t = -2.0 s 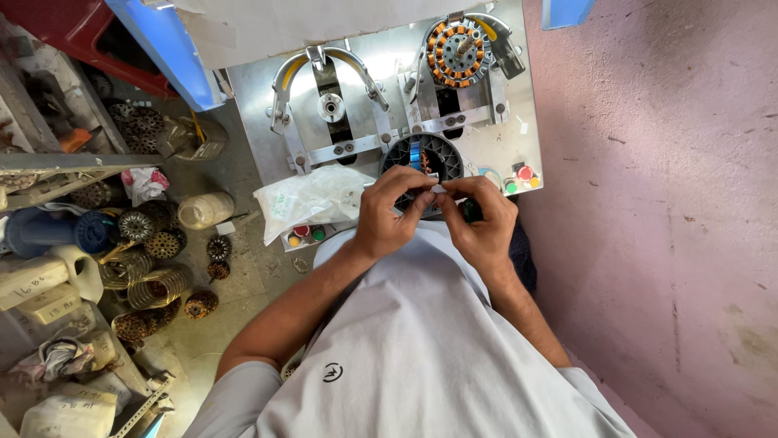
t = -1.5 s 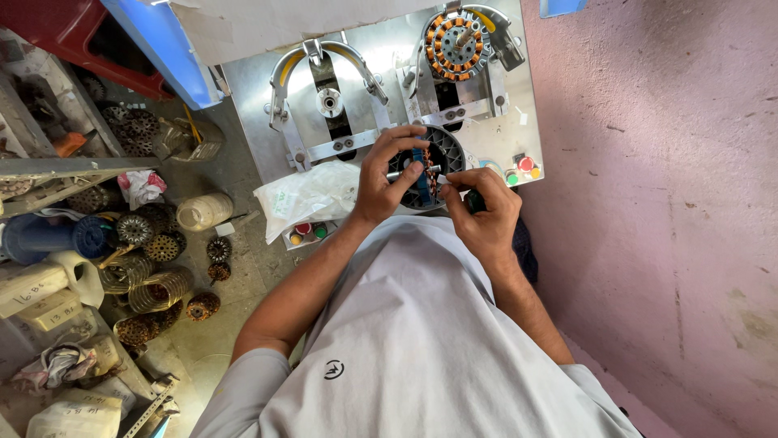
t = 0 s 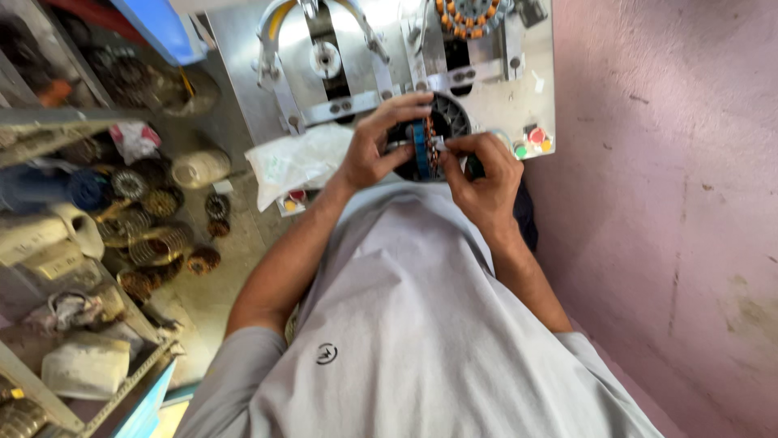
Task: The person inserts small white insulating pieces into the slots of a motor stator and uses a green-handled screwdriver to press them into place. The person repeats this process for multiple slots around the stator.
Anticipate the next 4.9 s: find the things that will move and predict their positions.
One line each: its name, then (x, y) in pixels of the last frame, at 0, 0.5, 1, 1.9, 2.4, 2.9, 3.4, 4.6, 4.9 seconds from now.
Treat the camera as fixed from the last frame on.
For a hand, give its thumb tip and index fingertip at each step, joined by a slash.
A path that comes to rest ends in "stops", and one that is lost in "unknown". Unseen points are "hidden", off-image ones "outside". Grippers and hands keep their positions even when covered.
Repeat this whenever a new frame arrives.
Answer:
blue stator with copper windings and shaft: (422, 146) (423, 136) (427, 137) (418, 139) (408, 138) (408, 140) (417, 137) (436, 127) (440, 129)
green-handled screwdriver: hidden (469, 159) (457, 160) (467, 125) (466, 122) (468, 125) (475, 138) (472, 162) (469, 166)
left hand: (415, 150)/(429, 112) (423, 143)/(431, 112) (425, 143)/(433, 118) (421, 146)/(426, 112) (419, 150)/(425, 119) (418, 150)/(425, 116) (424, 139)/(432, 114) (428, 136)/(440, 106) (437, 140)/(443, 115)
right hand: (446, 151)/(452, 145) (442, 140)/(447, 138) (439, 140)/(440, 140) (435, 138)/(438, 133) (434, 139)/(441, 133) (436, 141)/(446, 129) (448, 137)/(448, 128) (461, 151)/(490, 157) (457, 157)/(479, 176)

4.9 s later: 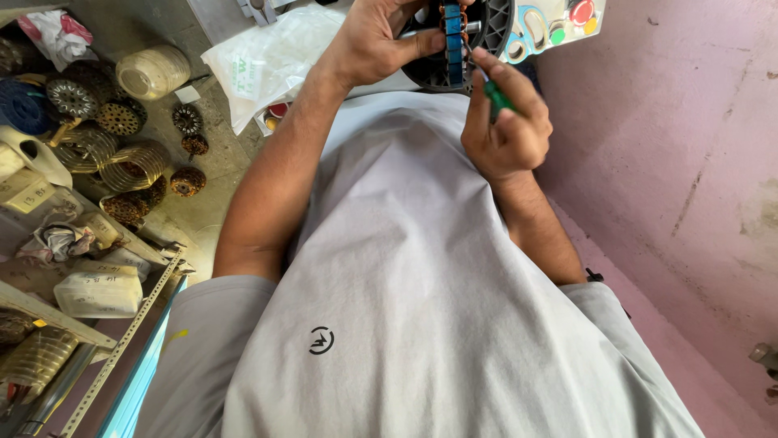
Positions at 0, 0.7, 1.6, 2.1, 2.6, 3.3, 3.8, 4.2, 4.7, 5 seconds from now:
blue stator with copper windings and shaft: (455, 34) (453, 46) (436, 56) (450, 58) stops
green-handled screwdriver: (494, 92) (491, 37) (494, 56) outside outside (584, 22) hidden hidden hidden (490, 82)
small white insulating piece: hidden hidden hidden hidden hidden hidden (417, 80) (440, 75) (443, 67) (444, 69)
left hand: (447, 46)/(457, 6) (447, 50)/(462, 7) (444, 56)/(459, 15) (318, 69)/(321, 63) (320, 70)/(318, 63) (318, 54)/(312, 57) (409, 90)/(403, 57) (428, 78)/(423, 72) (426, 78)/(429, 65) (438, 72)/(431, 60)
right hand: (476, 77)/(509, 111) (484, 42)/(512, 38) (471, 48)/(509, 47) outside outside outside (428, 88)/(434, 73) (447, 80)/(460, 58) (454, 72)/(458, 60) (457, 68)/(466, 54)

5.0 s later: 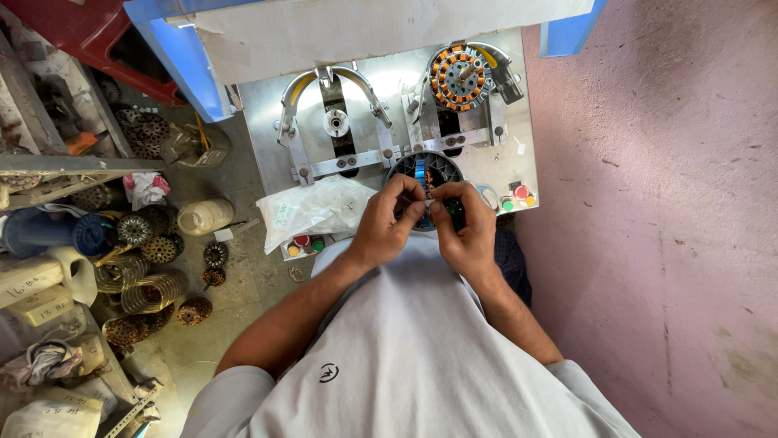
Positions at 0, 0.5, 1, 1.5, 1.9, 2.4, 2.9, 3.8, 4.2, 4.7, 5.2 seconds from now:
blue stator with copper windings and shaft: (422, 181) (422, 181) (422, 181) (427, 193) (425, 190) (423, 188) (416, 192) (407, 194) (415, 191) (424, 183) (443, 184)
green-handled screwdriver: (455, 211) (459, 214) (464, 217) (468, 219) (469, 219) (474, 206) (480, 194) (476, 190) (473, 198) (503, 195) (473, 217)
small white insulating piece: (428, 203) (433, 208) (434, 206) (443, 200) (443, 195) (443, 194) (444, 201) hidden hidden hidden hidden
left hand: (425, 206)/(421, 199) (428, 212)/(429, 201) (430, 211)/(429, 204) (417, 201)/(433, 168) (434, 201)/(441, 176) (434, 195)/(442, 178) (428, 210)/(438, 178) (425, 212)/(436, 179) (428, 197)/(439, 175) (449, 221)/(440, 158) (436, 194)/(444, 174)
right hand: (435, 202)/(439, 195) (437, 212)/(445, 205) (438, 210)/(446, 206) (447, 204)/(453, 200) (449, 199)/(450, 196) (449, 203)/(446, 197) (448, 201)/(449, 193) (443, 200)/(452, 191) (450, 200)/(452, 185) (511, 181)/(523, 175) (460, 209)/(490, 213)

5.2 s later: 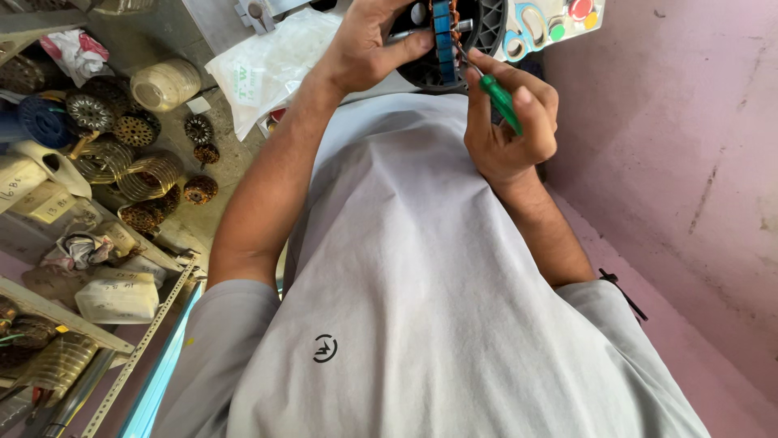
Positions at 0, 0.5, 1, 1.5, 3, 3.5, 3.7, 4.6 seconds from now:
blue stator with copper windings and shaft: (444, 34) (447, 36) (443, 36) (441, 33) (432, 31) (423, 27) (424, 27) (423, 40)
green-handled screwdriver: (494, 91) (518, 79) (488, 41) (576, 41) (496, 72) (431, 105) (428, 108) outside
left hand: (434, 39)/(446, 0) (439, 48)/(443, 23) (434, 46)/(443, 11) (432, 42)/outside (437, 55)/(448, 5) (434, 60)/(445, 9) (432, 60)/(444, 7) (433, 50)/(442, 5)
right hand: (473, 71)/(525, 90) (491, 60)/(545, 86) (474, 33)/(511, 33) (533, 30)/(636, 14) (478, 61)/(518, 59) (417, 90)/(392, 113) (415, 91)/(383, 118) outside

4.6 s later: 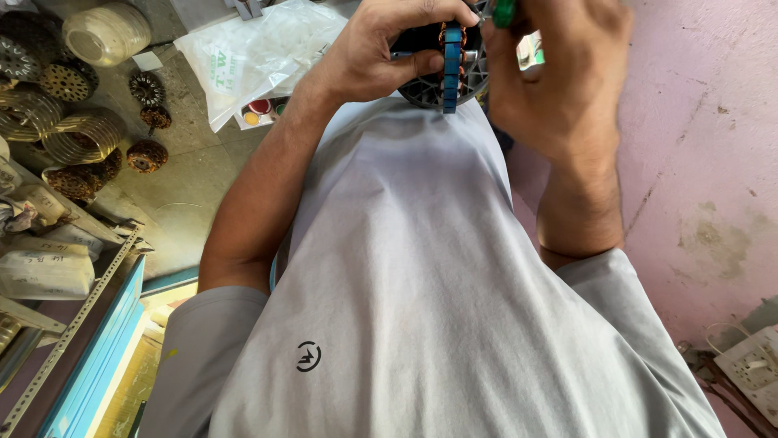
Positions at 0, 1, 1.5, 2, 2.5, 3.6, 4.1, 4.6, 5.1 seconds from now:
blue stator with copper windings and shaft: (452, 61) (453, 66) (454, 72) (449, 61) (453, 36) stops
green-handled screwdriver: (502, 15) (530, 41) (523, 36) (553, 84) (567, 44) hidden (500, 115) (503, 111) (502, 131)
small white insulating piece: hidden hidden hidden hidden hidden (413, 83) (446, 95) (455, 89) (462, 96)
left hand: (445, 66)/(461, 24) (455, 73)/(467, 25) (451, 71)/(463, 29) (439, 47)/outside (306, 53)/(302, 38) (408, 91)/(404, 68) (433, 93)/(432, 91) (451, 101)/(452, 75) (452, 94)/(454, 86)
right hand: (499, 21)/outside (500, 41)/outside (494, 51)/(537, 25) (530, 62)/(592, 87) (550, 23)/outside (423, 94)/(434, 72) (458, 91)/(466, 87) (462, 89)/(469, 78) (468, 97)/(481, 90)

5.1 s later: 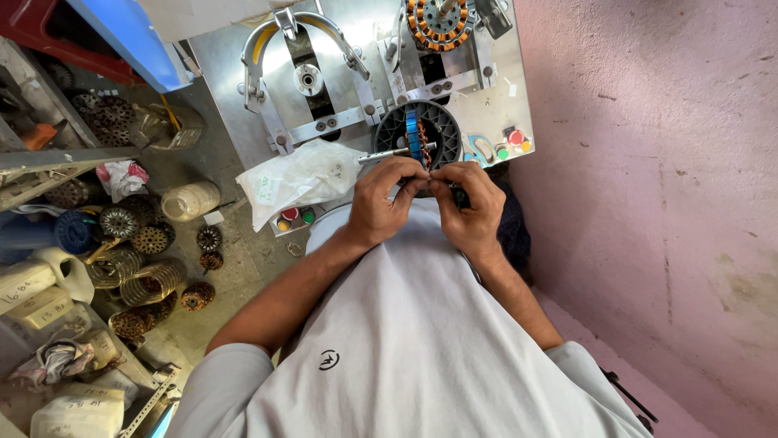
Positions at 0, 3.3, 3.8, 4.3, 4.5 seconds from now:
blue stator with copper windings and shaft: (413, 141) hidden hidden (433, 163) (433, 158)
green-handled screwdriver: (461, 197) hidden hidden hidden (470, 134)

